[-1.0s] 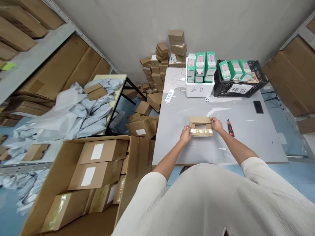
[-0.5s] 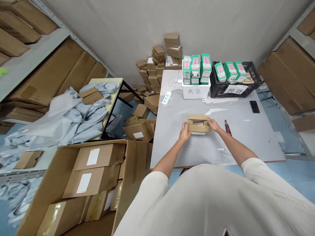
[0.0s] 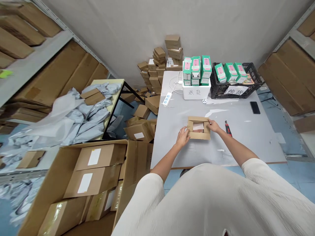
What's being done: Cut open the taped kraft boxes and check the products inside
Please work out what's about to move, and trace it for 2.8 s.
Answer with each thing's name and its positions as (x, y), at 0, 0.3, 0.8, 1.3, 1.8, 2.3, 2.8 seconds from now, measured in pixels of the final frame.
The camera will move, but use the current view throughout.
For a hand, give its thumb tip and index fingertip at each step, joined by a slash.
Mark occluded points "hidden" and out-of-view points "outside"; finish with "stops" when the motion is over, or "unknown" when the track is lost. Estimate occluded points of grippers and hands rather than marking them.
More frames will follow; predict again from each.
left hand: (188, 136)/(190, 132) (190, 136)/(194, 132) (190, 136)/(194, 134) (189, 137)/(191, 131) (192, 136)/(194, 133) (187, 133)/(188, 123) (189, 136)/(192, 122)
right hand: (207, 125)/(207, 120) (204, 129)/(207, 120) (202, 129)/(206, 120) (214, 130)/(214, 120) (208, 130)/(207, 120) stops

